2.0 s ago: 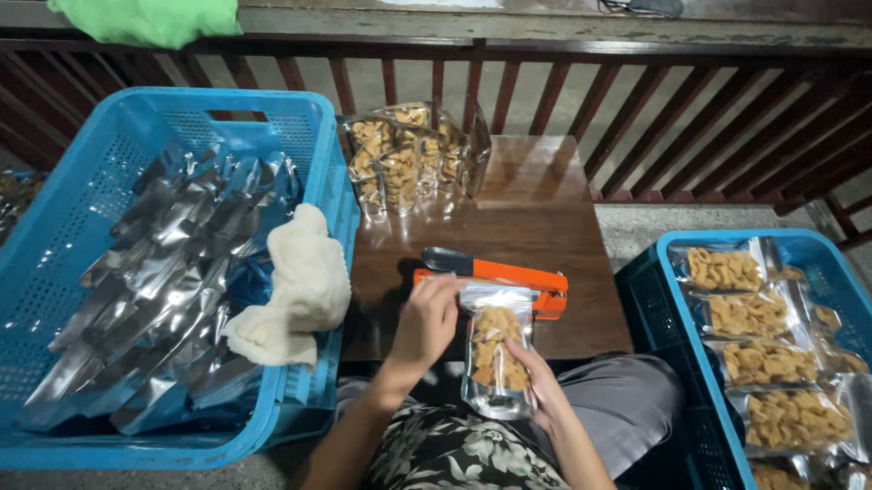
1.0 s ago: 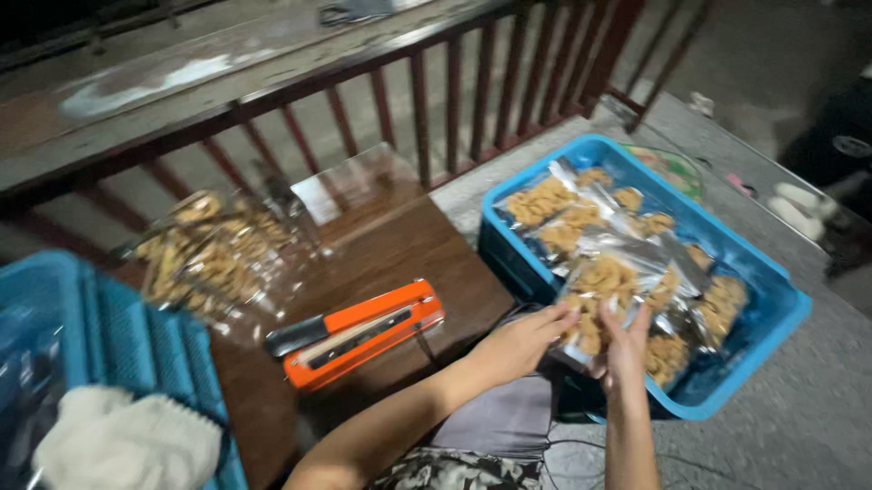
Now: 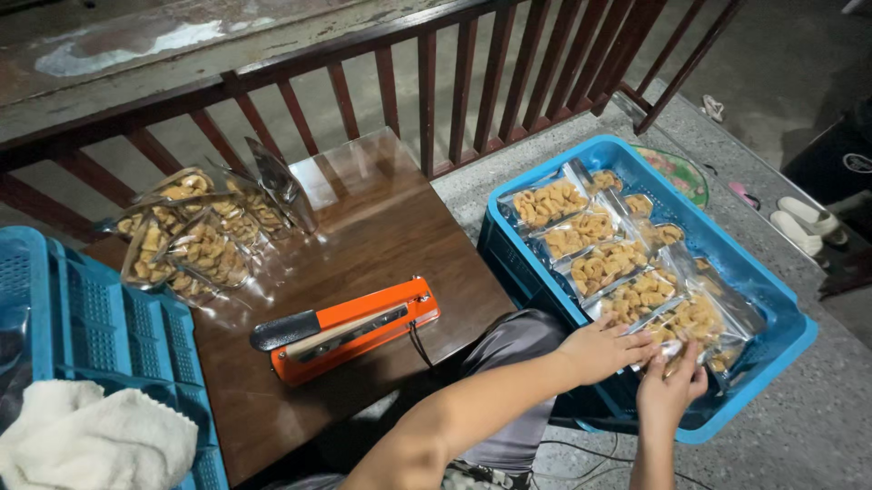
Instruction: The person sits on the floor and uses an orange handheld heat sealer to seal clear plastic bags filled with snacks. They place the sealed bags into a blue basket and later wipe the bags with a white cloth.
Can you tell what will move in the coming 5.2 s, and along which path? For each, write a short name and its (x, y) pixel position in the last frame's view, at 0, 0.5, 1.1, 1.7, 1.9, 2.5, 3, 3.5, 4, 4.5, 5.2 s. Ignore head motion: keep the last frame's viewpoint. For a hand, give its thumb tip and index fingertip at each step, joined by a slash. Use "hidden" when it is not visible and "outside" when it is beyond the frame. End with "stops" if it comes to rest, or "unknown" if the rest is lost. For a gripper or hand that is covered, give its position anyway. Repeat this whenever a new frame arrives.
orange heat sealer: (349, 329) (349, 329) (349, 329) (349, 329) (349, 329) (335, 327) (341, 330) (343, 330) (344, 330) (345, 329) (320, 326)
clear snack bag: (211, 255) (211, 255) (202, 248) (256, 350) (310, 398) (355, 386) stops
left hand: (625, 359)/(657, 349) (506, 325)/(519, 301) (167, 253)/(153, 240) (121, 318)/(131, 305) (218, 342)/(212, 330) (268, 339)/(262, 326) (270, 346)/(266, 336) stops
right hand: (657, 356)/(695, 342) (523, 305)/(541, 281) (290, 326)/(276, 301) (282, 366)/(287, 307) (309, 395)/(312, 365) (354, 373)/(351, 369) (357, 373)/(358, 363) (358, 373)/(357, 365) (357, 374)/(356, 364) (359, 373)/(358, 365) (378, 373)/(376, 364)

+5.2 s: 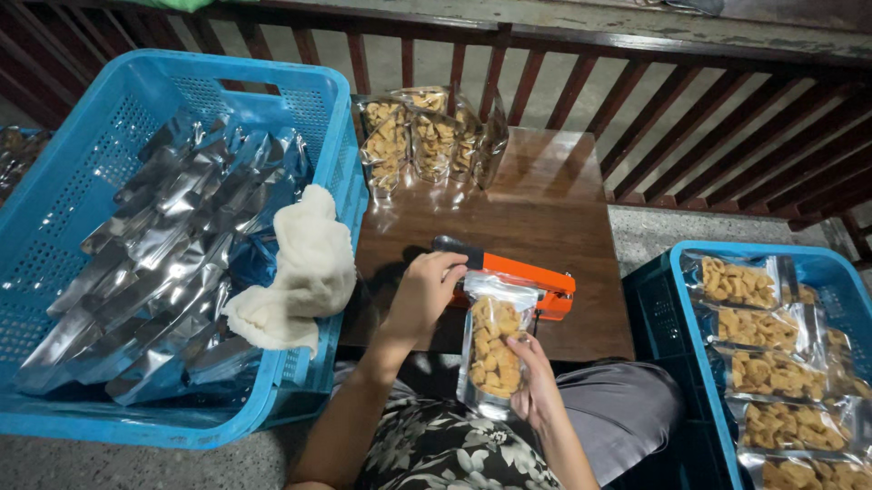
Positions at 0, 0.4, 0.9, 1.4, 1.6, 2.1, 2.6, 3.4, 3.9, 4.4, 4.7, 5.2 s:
orange heat sealer: (504, 276) (504, 288) stops
clear snack bag: (496, 344) (522, 356) (692, 308) (804, 296) (801, 266) (801, 281) (813, 286) stops
clear snack bag: (384, 158) (384, 158) (384, 158) (384, 158) (384, 158) (384, 158) (384, 158) (426, 181) (465, 335) (477, 348) (482, 348) (485, 351)
left hand: (462, 270)/(460, 258) (511, 292)/(511, 264) (677, 304)/(683, 295) (735, 312)/(730, 297) (757, 298)/(739, 278) (774, 296)/(785, 280) (592, 221)/(597, 200) (394, 162)/(404, 144) (454, 257)/(454, 244) (447, 273)/(454, 256) (441, 274)/(449, 259) (443, 268)/(447, 268)
right hand: (514, 341)/(509, 333) (542, 362)/(536, 341) (631, 369)/(666, 361) (781, 304)/(828, 318) (801, 283)/(824, 283) (787, 289)/(792, 301) (631, 253)/(642, 239) (478, 262)/(490, 228) (476, 342)/(483, 312) (489, 343)/(484, 330) (495, 340)/(486, 329) (500, 341)/(489, 331)

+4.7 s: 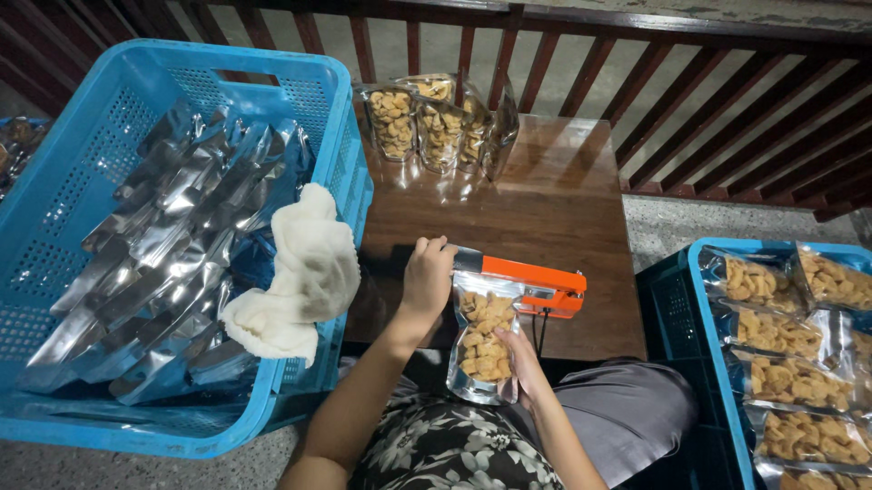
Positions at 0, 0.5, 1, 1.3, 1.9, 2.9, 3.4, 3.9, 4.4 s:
clear snack bag: (485, 336) (489, 340) (489, 340) (487, 339) (486, 338) (491, 338) (526, 355) (575, 364) (809, 331)
left hand: (445, 261)/(454, 246) (447, 255)/(452, 255) (448, 255)/(451, 255) (447, 254)/(450, 255) (445, 254)/(449, 256) (448, 262)/(455, 246) (504, 275)/(510, 256) (581, 293)/(587, 268) (810, 305)/(820, 296)
right hand: (499, 330)/(490, 317) (503, 330)/(493, 319) (502, 329)/(491, 320) (500, 330)/(492, 320) (499, 331)/(492, 322) (499, 332)/(498, 325) (538, 360)/(541, 334) (579, 378)/(596, 344) (719, 389)/(693, 362)

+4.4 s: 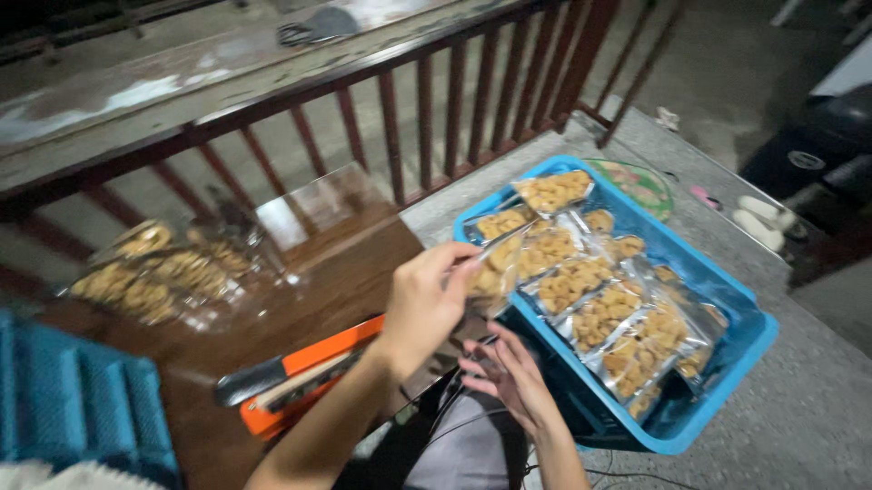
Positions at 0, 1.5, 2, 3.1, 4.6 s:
orange heat sealer: (311, 377) (311, 377) (311, 377) (316, 362) (326, 361)
clear snack bag: (493, 272) (591, 222) stops
clear snack bag: (191, 276) (191, 276) (173, 278) (332, 427) (327, 431)
left hand: (470, 260)/(473, 248) (215, 261)/(204, 239) (152, 271)/(146, 253) (236, 371)/(225, 365) (237, 383)/(230, 376)
right hand: (505, 338)/(489, 324) (367, 270)/(369, 252) (280, 355)/(273, 332) (316, 407)/(320, 397) (319, 402)/(323, 391)

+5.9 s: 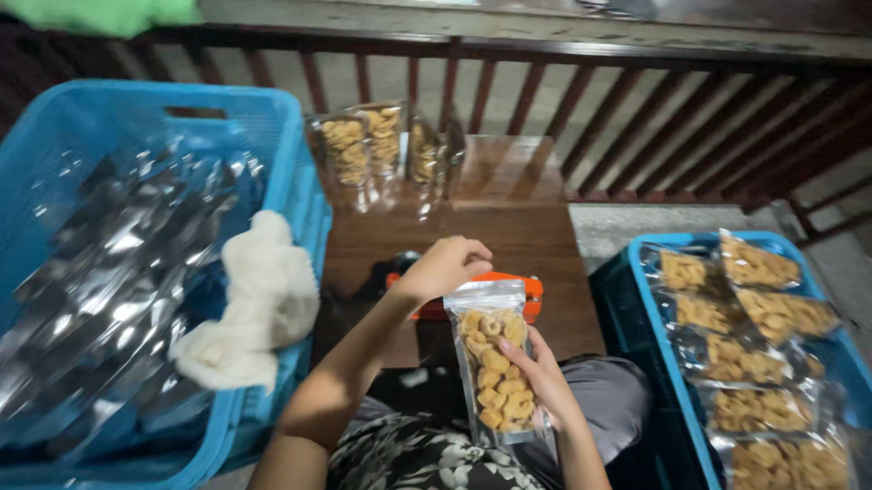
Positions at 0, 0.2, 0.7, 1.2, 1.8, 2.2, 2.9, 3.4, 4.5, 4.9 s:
clear snack bag: (496, 362) (527, 365) (761, 328) (788, 367) (823, 374) stops
clear snack bag: (425, 154) (425, 154) (425, 154) (425, 154) (425, 154) (420, 148) (440, 194) (461, 317) (464, 358) (463, 357)
left hand: (487, 271)/(486, 257) (542, 308)/(540, 288) (758, 295)/(750, 287) (797, 381)/(760, 322) (639, 281)/(641, 276) (447, 156)/(447, 134) (429, 144)/(439, 131) (449, 247)/(454, 215) (411, 279)/(410, 263) (411, 281)/(410, 266)
right hand: (503, 342)/(500, 324) (542, 353)/(549, 325) (737, 381)/(814, 394) (825, 379)/(844, 380) (762, 319)/(791, 314) (542, 250)/(550, 232) (478, 261)/(495, 224) (459, 316)/(472, 279) (473, 341)/(467, 331) (472, 340)/(467, 332)

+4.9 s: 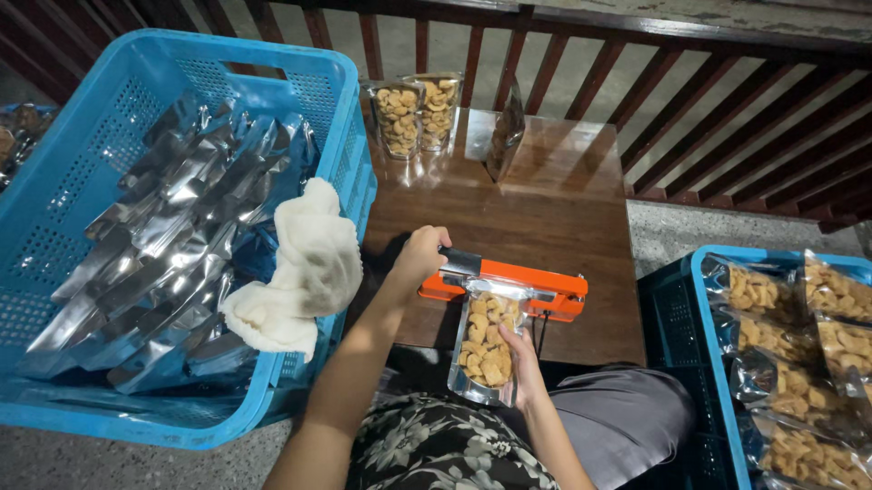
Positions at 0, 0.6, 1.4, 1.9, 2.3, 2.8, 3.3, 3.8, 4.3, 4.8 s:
orange heat sealer: (504, 283) (503, 284) (504, 285) (504, 277) (459, 279) stops
clear snack bag: (489, 342) (488, 342) (487, 344) (488, 339) (507, 341) (539, 353) (591, 371) (809, 440) (865, 439) (860, 423)
left hand: (445, 259)/(446, 244) (442, 260)/(443, 244) (444, 261)/(444, 244) (443, 251)/(450, 239) (485, 268)/(484, 246) (534, 276)/(533, 264) (619, 290)/(631, 254) (757, 426)/(787, 398) (791, 483)/(812, 460) (790, 489)/(793, 439)
right hand: (502, 326)/(497, 317) (501, 329)/(498, 319) (499, 329)/(499, 323) (493, 333)/(495, 321) (517, 354)/(520, 325) (545, 370)/(565, 334) (612, 386)/(632, 355) (834, 484)/outside outside outside

